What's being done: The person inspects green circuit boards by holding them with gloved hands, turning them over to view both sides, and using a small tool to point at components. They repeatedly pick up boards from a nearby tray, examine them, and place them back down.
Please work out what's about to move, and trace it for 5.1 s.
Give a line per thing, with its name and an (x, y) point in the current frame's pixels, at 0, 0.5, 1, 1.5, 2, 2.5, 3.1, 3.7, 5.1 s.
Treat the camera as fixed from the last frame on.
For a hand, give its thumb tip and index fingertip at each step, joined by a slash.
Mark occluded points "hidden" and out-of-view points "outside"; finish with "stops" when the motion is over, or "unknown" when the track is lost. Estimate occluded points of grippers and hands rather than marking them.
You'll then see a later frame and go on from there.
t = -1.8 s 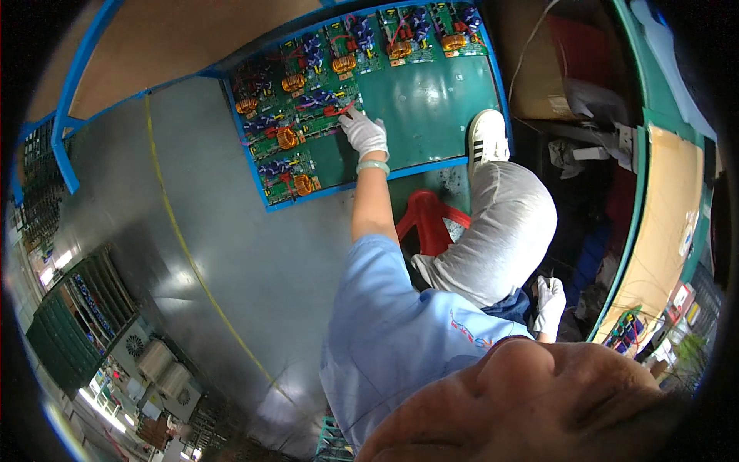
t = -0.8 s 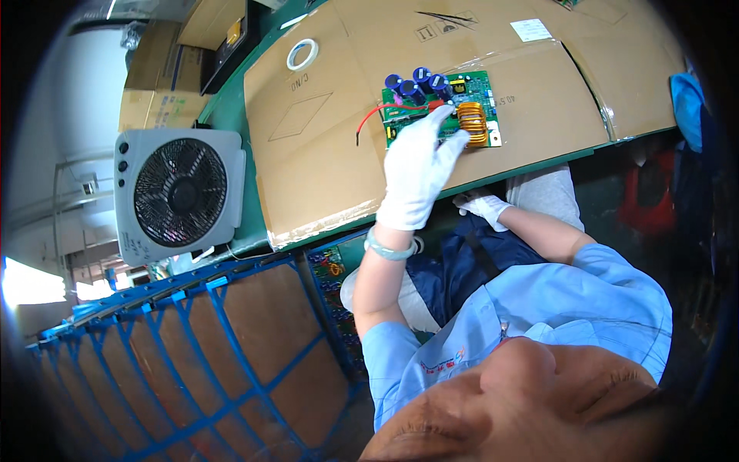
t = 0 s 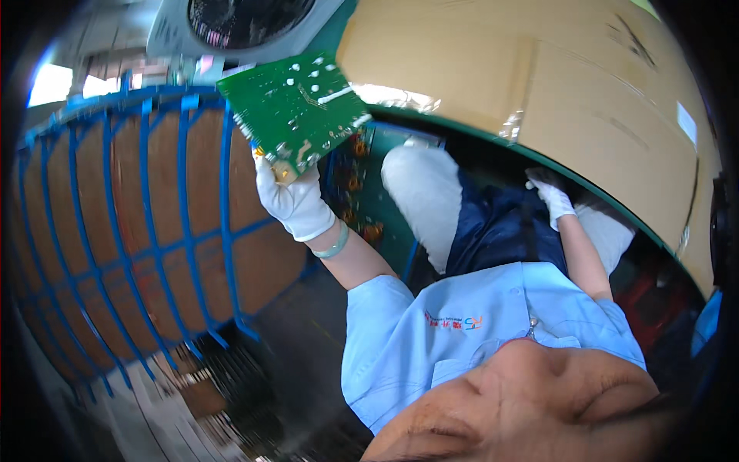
green circuit board with copper coil: (296, 110) (385, 227) (401, 242) (404, 246) (403, 246) (370, 245) hidden hidden hidden
green circuit board with copper coil: hidden hidden hidden hidden hidden hidden hidden (668, 68) (607, 136)
left hand: (265, 154)/(264, 125) (404, 211)/(388, 209) (421, 234)/(406, 232) (423, 238)/(407, 237) (421, 236)/(405, 237) (372, 206)/(367, 203) (349, 152)/(347, 141) (434, 136)/(431, 121) (570, 130)/(580, 124)
right hand: (527, 172)/(527, 173) (552, 166)/(556, 168) (548, 163)/(552, 163) (547, 163)/(549, 162) (551, 163)/(551, 163) (522, 181)/(522, 159) unknown

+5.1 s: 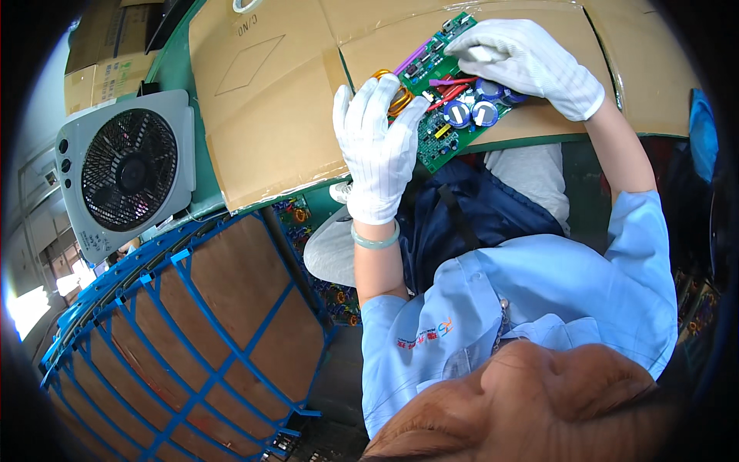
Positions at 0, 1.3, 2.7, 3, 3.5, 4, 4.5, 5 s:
green circuit board with copper coil: (450, 95) (442, 85) (455, 91) (454, 92) (475, 131) (475, 129) (474, 119) (475, 122)
small metal blade tool: hidden (591, 71) (598, 74) (595, 59) (421, 68) (410, 51) (414, 26) (443, 48)
left hand: (416, 115)/(418, 105) (479, 167)/(489, 150) (428, 112)/(384, 65) (428, 105)/(387, 64) (436, 118)/(403, 76) (443, 122)/(395, 77) stops
right hand: (469, 69)/(460, 52) (563, 94)/(553, 86) (565, 70)/(553, 50) (561, 56)/(546, 38) (441, 91)/(443, 67) (433, 86)/(443, 64) (429, 58)/(442, 39) (468, 73)/(474, 52)

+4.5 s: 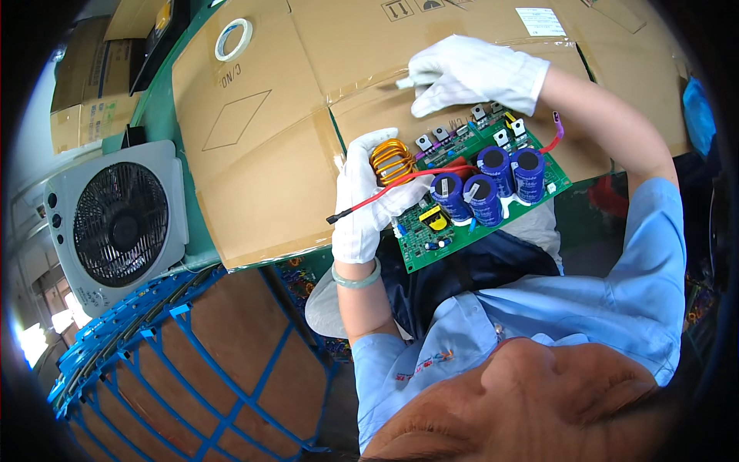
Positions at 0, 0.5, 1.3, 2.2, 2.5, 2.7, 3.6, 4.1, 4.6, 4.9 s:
green circuit board with copper coil: (471, 182) (473, 186) (472, 189) (476, 188) (473, 194) (474, 194) (457, 169) (455, 176) (396, 146) (412, 153)
small metal blade tool: (409, 82) (438, 105) (427, 103) (458, 85) (476, 104) (465, 133) (486, 72) (536, 90) (579, 113) (588, 140)
left hand: (432, 179)/(388, 136) (435, 185)/(390, 137) (439, 188)/(391, 140) (431, 187)/(385, 141) (431, 189)/(382, 143) (430, 189)/(380, 143) (403, 160)/(370, 132) (405, 166)/(375, 134) (374, 173)/(327, 166) (424, 214)/(384, 200)
right hand: (426, 119)/(438, 94) (465, 133)/(470, 106) (444, 126)/(462, 102) (476, 112)/(489, 82) (486, 140)/(503, 117) (495, 154)/(493, 132) (497, 120)/(505, 105) (509, 133)/(499, 106) (559, 131)/(556, 116) (560, 139)/(552, 121)

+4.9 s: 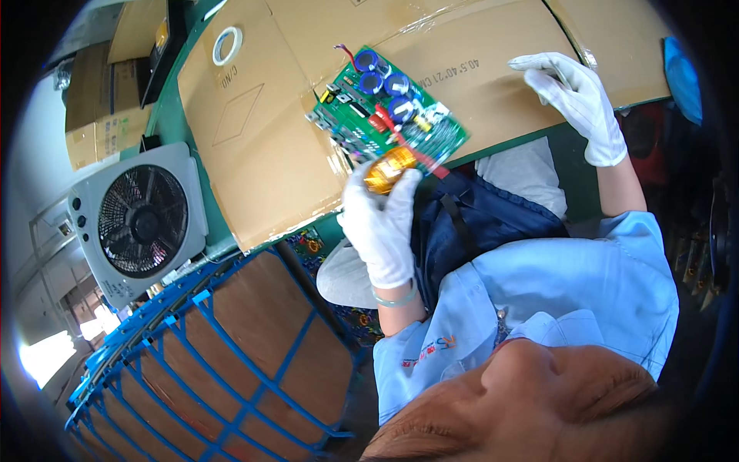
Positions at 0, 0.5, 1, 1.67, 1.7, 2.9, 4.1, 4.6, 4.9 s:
green circuit board with copper coil: (387, 118) (405, 127) (437, 128) (452, 131) (451, 131) (449, 127) (444, 129) (447, 117) (444, 117)
small metal blade tool: (559, 76) (544, 97) (528, 120) (537, 79) (537, 79) (541, 70) (542, 75) hidden hidden
left hand: (410, 175)/(371, 166) (475, 185)/(457, 139) (427, 190)/(414, 164) (439, 137)/(375, 51) (440, 136)/(377, 52) (406, 130)/(367, 86) (428, 156)/(371, 93) (325, 135)/(321, 113) (346, 162)/(350, 130)
right hand: (528, 79)/(519, 65) (497, 139)/(496, 99) (499, 150)/(486, 91) (515, 133)/(480, 70) (515, 133)/(481, 70) (517, 128)/(487, 63) (516, 130)/(487, 65) (509, 105)/(480, 55) (505, 106)/(479, 54)

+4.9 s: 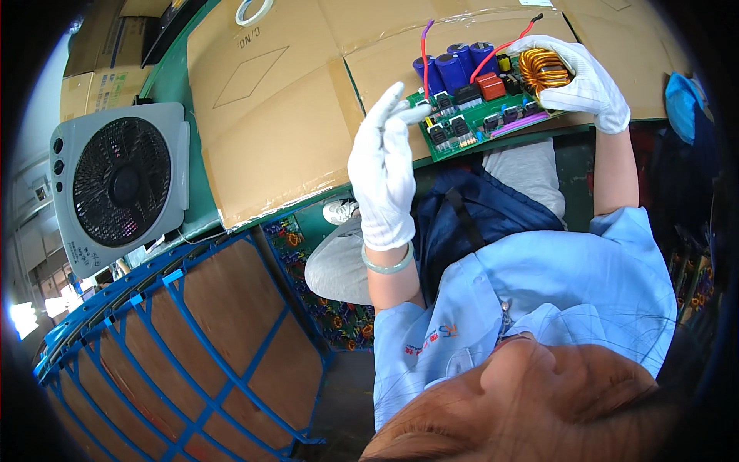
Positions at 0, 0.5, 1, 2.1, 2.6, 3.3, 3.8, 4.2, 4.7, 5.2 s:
green circuit board with copper coil: (479, 102) (481, 101) (489, 93) (478, 104) (480, 99) (476, 103) (476, 104) (478, 108) (468, 72) (470, 69)
small metal blade tool: hidden hidden hidden (552, 66) hidden hidden hidden hidden (547, 112) (603, 83)
left hand: (392, 118)/(396, 91) (402, 134)/(403, 102) (502, 113)/(450, 41) (433, 63)/(393, 38) (451, 99)/(468, 100) (389, 91)/(415, 78) (381, 108)/(394, 93) (355, 120)/(395, 111) (421, 137)/(425, 129) (518, 126)/(508, 81)
right hand: (537, 99)/(519, 53) (535, 98)/(518, 54) (527, 105)/(510, 56) (531, 108)/(511, 55) (531, 104)/(511, 55) (531, 104)/(508, 52) (530, 100)/(510, 51) (528, 108)/(515, 60) (532, 105)/(530, 78) (589, 63)/(583, 54)

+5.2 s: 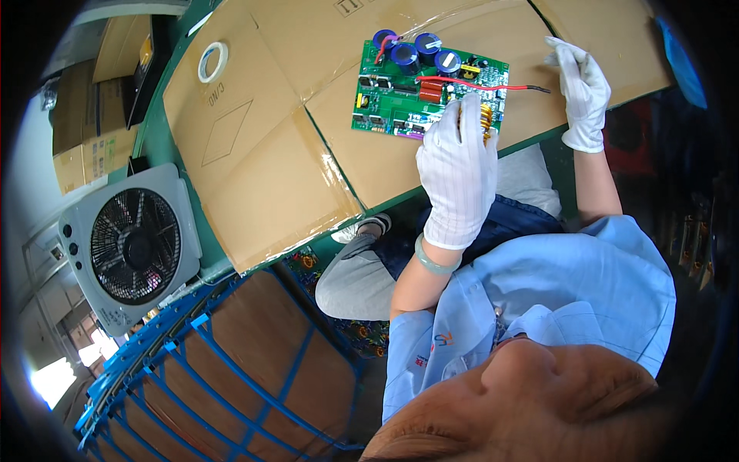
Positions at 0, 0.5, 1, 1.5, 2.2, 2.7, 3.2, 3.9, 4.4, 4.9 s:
green circuit board with copper coil: (430, 90) (400, 116) (399, 118) (320, 161) hidden hidden hidden hidden hidden hidden
small metal blade tool: (581, 69) (576, 69) (574, 65) hidden hidden hidden (427, 200) (409, 204) (410, 206) (414, 201)
left hand: (491, 139)/(469, 97) (348, 189)/(341, 159) (395, 147)/(364, 133) (318, 199)/(336, 175) unknown
right hand: (562, 49)/(553, 39) (555, 57)/(546, 47) (550, 55)/(544, 45) (550, 49)/(542, 41) (550, 47)/(544, 36) (552, 48)/(548, 37) (445, 206)/(433, 187) (429, 207)/(426, 199) (430, 204)/(428, 199) (430, 199)/(428, 195)

